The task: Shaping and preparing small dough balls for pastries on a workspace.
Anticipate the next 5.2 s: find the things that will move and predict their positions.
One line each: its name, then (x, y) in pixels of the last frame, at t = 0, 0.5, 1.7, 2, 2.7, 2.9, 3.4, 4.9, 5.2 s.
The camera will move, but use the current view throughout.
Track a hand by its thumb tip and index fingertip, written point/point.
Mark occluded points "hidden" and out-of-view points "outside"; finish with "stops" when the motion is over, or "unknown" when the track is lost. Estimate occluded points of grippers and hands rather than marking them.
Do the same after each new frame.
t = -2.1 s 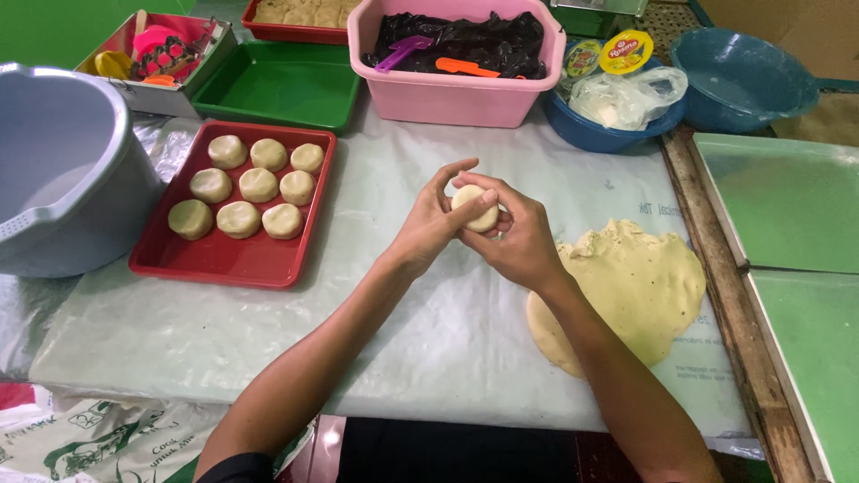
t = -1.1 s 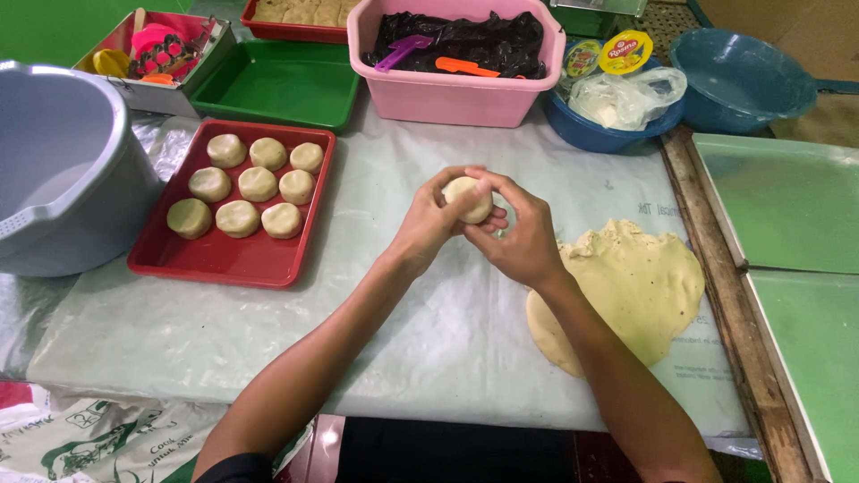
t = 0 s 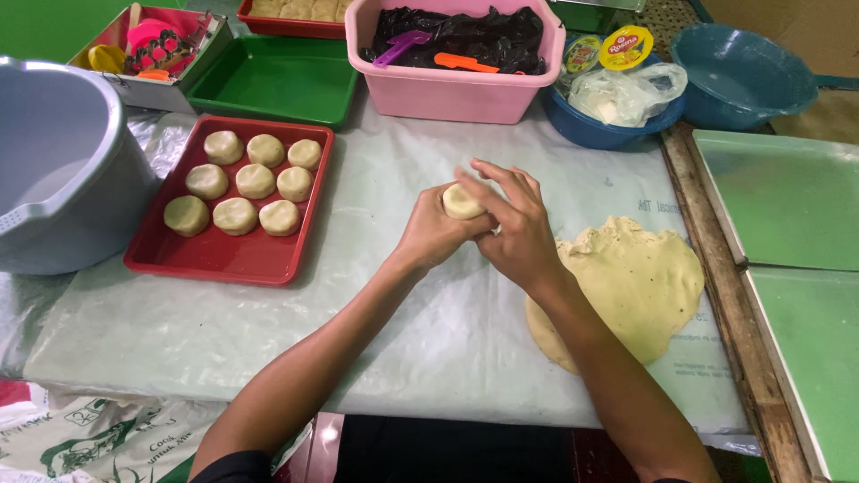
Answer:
round dough ball: (463, 201) (465, 206) (464, 207) (462, 210) (458, 208) (459, 206) (465, 197) (479, 211) (481, 209)
left hand: (492, 218)/(487, 207) (493, 220)/(482, 214) (491, 221)/(485, 214) (491, 225)/(484, 215) (486, 223)/(481, 213) (487, 222)/(484, 212) (492, 215)/(482, 197) (489, 192)/(471, 163) (489, 195)/(469, 173)
right hand: (486, 223)/(458, 174) (481, 227)/(452, 183) (473, 228)/(455, 176) (478, 228)/(453, 180) (481, 228)/(448, 183) (477, 232)/(452, 180) (469, 224)/(473, 159) (449, 228)/(464, 163) (456, 221)/(461, 181)

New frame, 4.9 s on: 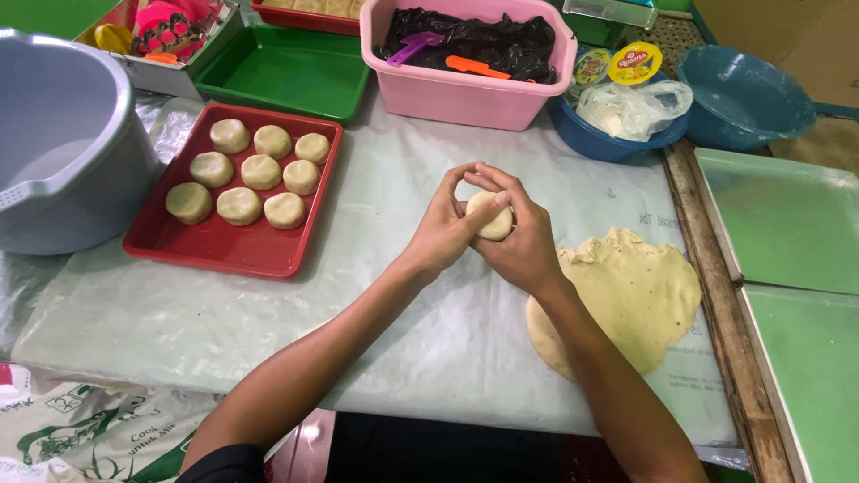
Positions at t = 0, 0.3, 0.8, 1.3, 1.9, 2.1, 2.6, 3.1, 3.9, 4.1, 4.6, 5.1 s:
round dough ball: (490, 215) (491, 213) (500, 210) (490, 194) (459, 191) (462, 195) (468, 201) (464, 210) (466, 208) (465, 207) (463, 210) (458, 213)
left hand: (501, 197)/(483, 167) (502, 200)/(480, 176) (512, 218)/(487, 177) (503, 205)/(498, 181) (497, 201)/(484, 177) (498, 200)/(486, 192) (500, 210)/(497, 201) (496, 226)/(489, 213) (498, 217)/(490, 206) (499, 215)/(491, 205) (493, 226)/(488, 206) (491, 220)/(486, 217)
right hand: (460, 230)/(479, 166) (466, 223)/(474, 184) (477, 217)/(490, 193) (473, 218)/(486, 167) (468, 229)/(483, 161) (466, 239)/(474, 165) (477, 217)/(477, 182) (479, 229)/(456, 192) (478, 228)/(460, 183) (481, 229)/(465, 183) (476, 234)/(455, 186) (478, 236)/(450, 196)

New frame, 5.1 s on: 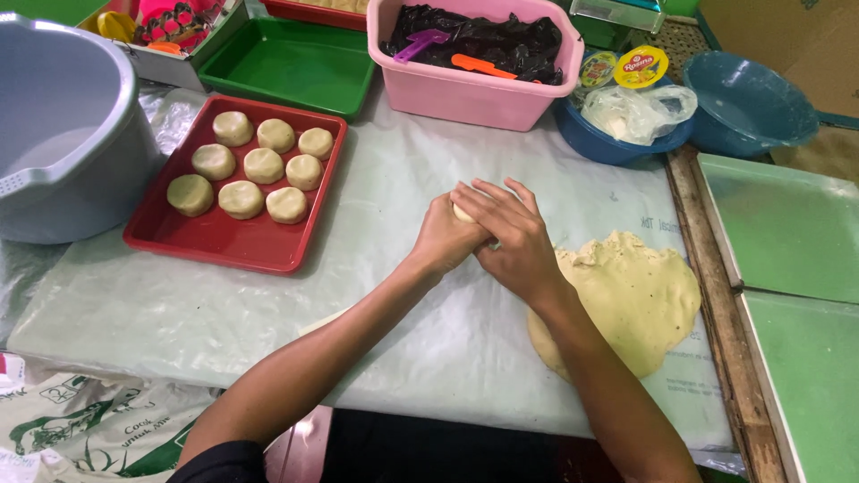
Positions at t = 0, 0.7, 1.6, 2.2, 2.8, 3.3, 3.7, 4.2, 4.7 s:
round dough ball: (464, 212) (471, 205) (497, 219) (504, 215) (487, 209) (483, 207) (490, 209) (489, 212) (488, 216)
left hand: (497, 220)/(492, 217) (501, 221)/(495, 201) (514, 226)/(487, 167) (509, 204)/(489, 179) (502, 195)/(482, 175) (506, 206)/(475, 168) (505, 203)/(476, 167) (504, 208)/(481, 173) (513, 216)/(489, 178)
right hand: (483, 235)/(457, 194) (474, 236)/(475, 173) (473, 230)/(482, 184) (474, 221)/(495, 192) (473, 224)/(492, 176) (476, 233)/(488, 176) (475, 224)/(490, 185) (473, 232)/(484, 190) (468, 240)/(477, 193)

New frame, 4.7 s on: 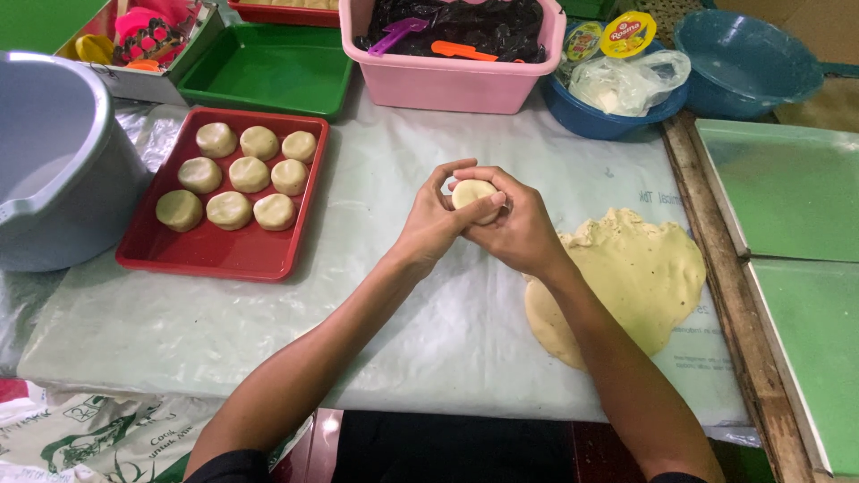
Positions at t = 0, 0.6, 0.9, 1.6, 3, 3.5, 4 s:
round dough ball: (475, 200) (475, 196) (472, 206) (427, 115) (171, 243) stops
left hand: (495, 198)/(472, 161) (500, 212)/(477, 169) (494, 222)/(461, 172) (511, 224)/(493, 192) (502, 258)/(492, 214) (508, 228)/(503, 206) (533, 221)/(528, 206)
right hand: (453, 226)/(457, 178) (469, 230)/(467, 174) (479, 234)/(455, 186) (395, 158)/(380, 92) (170, 247)/(119, 216) (510, 135)/(508, 111) (548, 228)/(546, 218)

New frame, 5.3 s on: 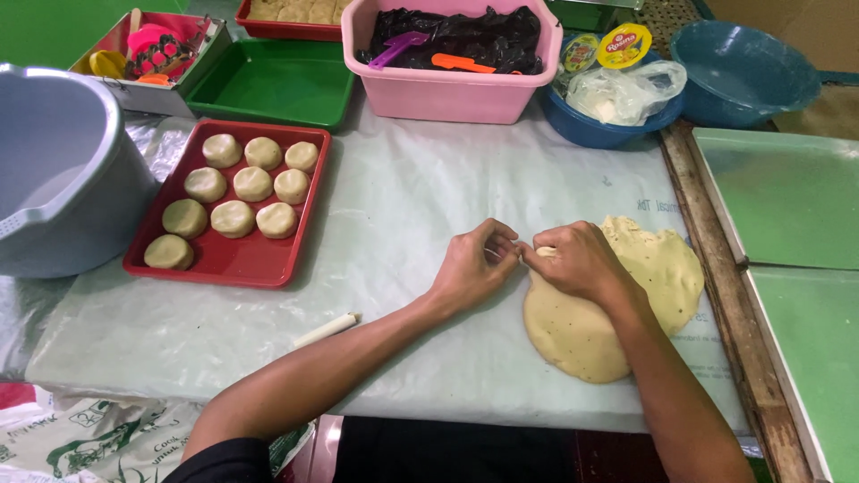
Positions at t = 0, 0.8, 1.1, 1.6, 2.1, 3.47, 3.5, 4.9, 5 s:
small irregular lump of dough: (548, 250) (589, 217) (617, 214) (589, 197) (451, 210) (472, 230) stops
left hand: (518, 251)/(511, 239) (546, 295)/(535, 263) (537, 278)/(528, 263) (521, 248)/(523, 245) (440, 185)/(481, 194) (487, 241)/(499, 230) (487, 242)/(499, 232) (498, 236)/(500, 241) (489, 233)/(498, 239)
right hand: (522, 249)/(539, 254) (576, 187)/(574, 226) (617, 173)/(612, 209) (635, 184)/(599, 169) (463, 224)/(456, 207) (556, 254)/(569, 226) (556, 258)/(570, 228) (574, 225)/(570, 222) (572, 223)/(569, 219)

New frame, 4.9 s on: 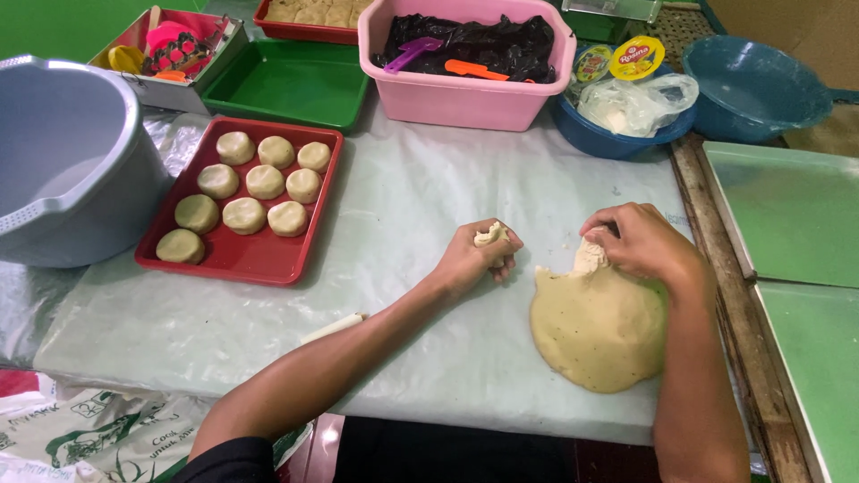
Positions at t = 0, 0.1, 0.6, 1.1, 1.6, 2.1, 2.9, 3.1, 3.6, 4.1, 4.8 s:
small irregular lump of dough: (491, 239) (490, 241) (494, 245) (488, 231) (471, 227) (480, 228) (492, 234) (496, 249) (493, 246) (492, 249) (494, 241)
left hand: (515, 244)/(516, 248) (506, 241)/(514, 246) (501, 212)/(517, 231) (508, 221)/(518, 224) (501, 205)/(478, 247) (510, 223)/(495, 254) (501, 232)/(503, 249) (494, 221)/(499, 253) (498, 230)/(494, 255) (482, 217)/(495, 246) (483, 219)/(491, 244)
right hand: (590, 236)/(586, 233) (588, 234)/(585, 229) (539, 232)/(529, 219) (516, 234)/(513, 210) (521, 225)/(513, 208) (518, 221)/(513, 207) (525, 211)/(514, 211) (524, 213)/(514, 211) (520, 216)/(510, 212) (517, 219)/(510, 213) (512, 223)/(507, 217)

